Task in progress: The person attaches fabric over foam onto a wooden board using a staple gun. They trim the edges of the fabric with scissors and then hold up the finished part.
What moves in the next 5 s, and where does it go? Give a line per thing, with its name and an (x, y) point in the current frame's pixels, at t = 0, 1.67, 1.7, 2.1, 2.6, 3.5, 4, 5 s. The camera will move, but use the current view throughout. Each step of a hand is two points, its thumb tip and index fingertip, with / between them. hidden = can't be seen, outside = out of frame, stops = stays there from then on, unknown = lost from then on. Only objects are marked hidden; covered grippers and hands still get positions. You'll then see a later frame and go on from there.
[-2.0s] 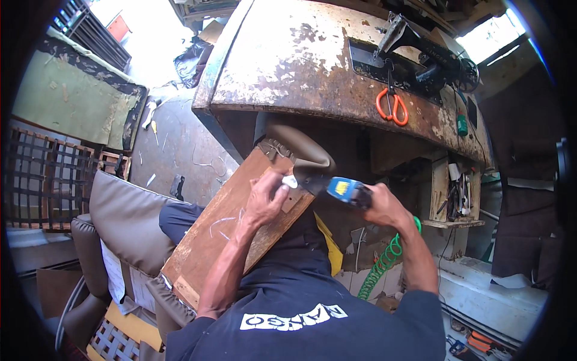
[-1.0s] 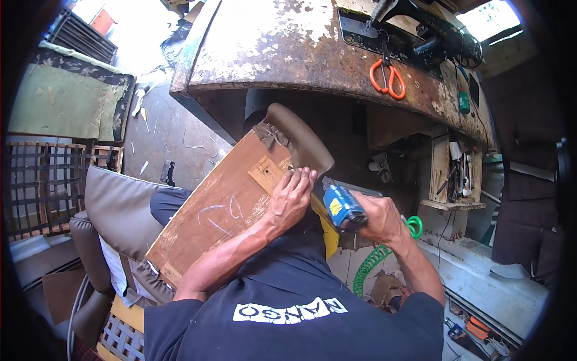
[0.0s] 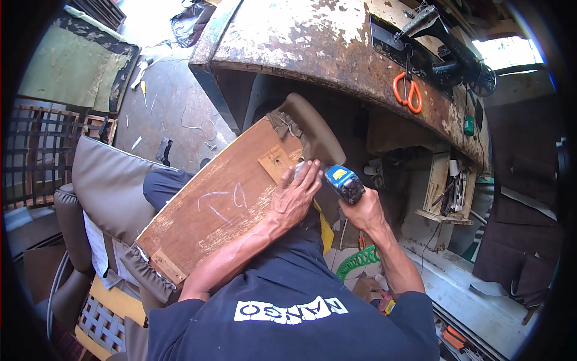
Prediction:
foam-padded wooden board with brown fabric ends: (230, 200) (229, 201) (229, 201) (229, 203) (229, 204) (228, 201) (225, 197) (247, 183)
blue pneumatic staple gun with green coiled hose: (347, 187) (338, 165) (339, 165) (337, 161) (332, 155) (332, 155) (336, 150) (441, 97)
left hand: (306, 192)/(319, 171) (305, 190)/(318, 170) (306, 190)/(319, 171) (308, 191)/(319, 171) (308, 191)/(317, 173) (301, 159)/(300, 139) (295, 159)/(293, 142) (312, 169)/(317, 158)
right hand: (341, 197)/(343, 183) (334, 173)/(336, 172) (334, 174)/(337, 172) (328, 171)/(334, 170) (324, 166)/(330, 165) (322, 170)/(329, 169) (334, 163)/(339, 163) (419, 93)/(430, 92)

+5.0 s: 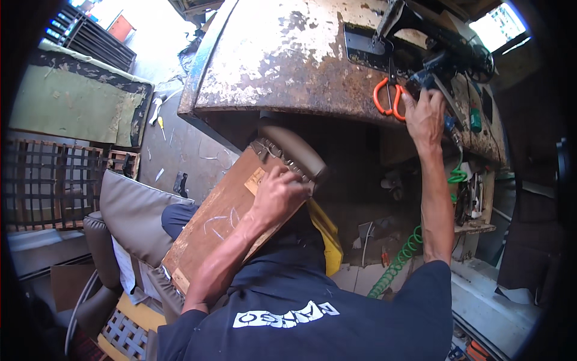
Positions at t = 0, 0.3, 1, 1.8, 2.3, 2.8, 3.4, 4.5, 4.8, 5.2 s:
orange-handled scissors: (390, 90) (388, 87) (358, 199) (332, 212) (326, 207) (321, 204) (314, 231) (303, 218) (300, 213) (311, 230)
left hand: (302, 194)/(306, 183) (295, 179)/(298, 174) (286, 190)/(301, 180) (287, 192)/(298, 180) (297, 196)/(302, 181) (279, 186)/(285, 174) (281, 176)/(275, 172) (282, 178)/(276, 180) (283, 178)/(278, 179) (274, 177)/(270, 182)
right hand: (406, 95)/(419, 91) (386, 94)/(401, 93) (356, 219)/(355, 195) (336, 206)/(328, 225) (332, 198)/(318, 218) (325, 198)/(319, 212) (332, 226)/(303, 240) (315, 202)/(291, 225) (293, 211)/(290, 218) (314, 224)/(309, 240)

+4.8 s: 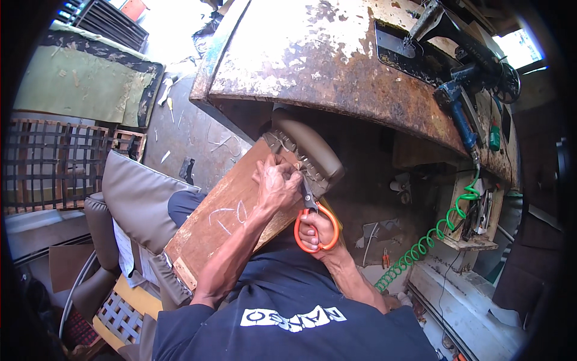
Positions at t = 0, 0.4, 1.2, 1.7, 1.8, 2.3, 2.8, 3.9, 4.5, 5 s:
foam-padded wooden board with brown fabric ends: (247, 206) (247, 207) (247, 207) (244, 211) (240, 212) (240, 219) (241, 216) (246, 210) (244, 211) (242, 213)
orange-handled scissors: (314, 215) (323, 234) (332, 210) (324, 202) (317, 195) (313, 178) (310, 191) (255, 195) (259, 186) (265, 189)
left hand: (298, 176)/(292, 176) (289, 174)/(284, 178) (288, 177)/(285, 180) (279, 156)/(273, 144) (276, 149)/(273, 142) (277, 146)/(279, 139) (277, 139)/(278, 133) (269, 137)/(264, 137) (270, 143)/(265, 147) (272, 154)/(268, 160)
right hand: (306, 212)/(302, 219) (327, 228)/(319, 243) (341, 198)/(324, 218) (321, 211)/(319, 207) (315, 209)/(328, 195) (321, 180)/(330, 172) (315, 182)/(296, 200) (265, 185)/(246, 194) (267, 175)/(251, 188) (272, 180)/(255, 194)

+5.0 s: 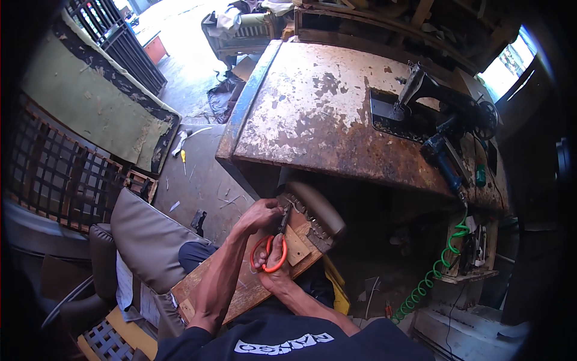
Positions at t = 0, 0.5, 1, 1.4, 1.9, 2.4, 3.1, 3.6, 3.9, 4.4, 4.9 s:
foam-padded wooden board with brown fabric ends: (252, 264) (254, 266) (250, 272) (262, 271) (268, 273) (266, 273) (264, 274) (273, 272) (273, 271) (278, 265) (274, 274)
orange-handled scissors: (274, 243) (366, 169) (393, 120) stops
left hand: (281, 212)/(277, 218) (221, 243)/(220, 242) (227, 279)/(218, 276) (239, 299)/(226, 285) (248, 288)/(236, 264) (178, 305)/(186, 305) (186, 326)/(195, 320) (180, 326)/(189, 318) (180, 324)/(188, 316) (174, 300)/(182, 297) (137, 272)/(143, 268)
right hand: (281, 235)/(266, 247) (353, 179)/(370, 171) (350, 210)/(341, 190) (419, 224)/(381, 210) (374, 211)/(371, 204) (364, 205)/(343, 216) (345, 211)/(346, 193) (356, 206)/(346, 204) (357, 205)/(347, 204) (364, 210)/(353, 212) (404, 257)/(389, 229)

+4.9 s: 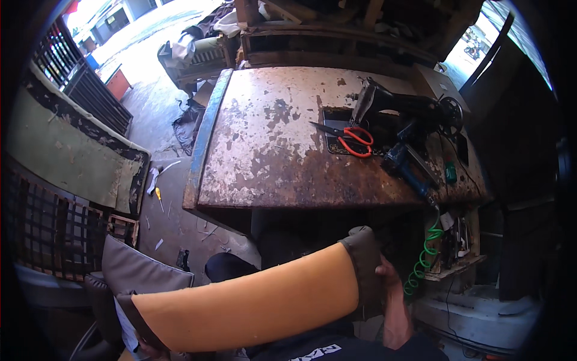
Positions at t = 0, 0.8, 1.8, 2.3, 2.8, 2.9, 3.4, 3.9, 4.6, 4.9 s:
foam-padded wooden board with brown fabric ends: (257, 302) (276, 292) (277, 286) (276, 288) (274, 288) (275, 289) (276, 288) (274, 287) (264, 290) (261, 289)
left hand: (137, 317)/(141, 312) (191, 348)/(194, 341) (193, 333)/(189, 330) (189, 335)/(194, 329) (189, 336)/(196, 328) (189, 335)/(196, 327) (190, 335)/(193, 328) (188, 330)/(195, 325) (190, 332)/(198, 327) (193, 330)/(201, 326)
right hand: (377, 269)/(361, 242) (356, 240)/(359, 218) (359, 236)/(361, 227) (360, 237)/(361, 227) (361, 236)/(360, 226) (361, 236)/(361, 227) (361, 237)/(361, 227) (365, 238)/(363, 228) (359, 229)/(348, 231) (328, 221)/(321, 226)

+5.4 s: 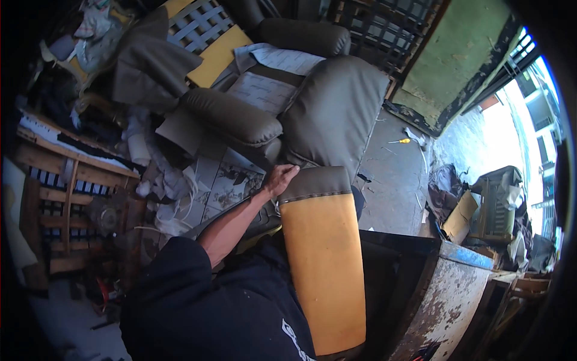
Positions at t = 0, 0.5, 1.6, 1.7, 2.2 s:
left hand: (297, 165)/(294, 174) (300, 163)/(306, 176) (282, 161)/(292, 173) stops
right hand: (369, 320)/(359, 311) (375, 317)/(364, 309) (343, 360)/(342, 344) stops

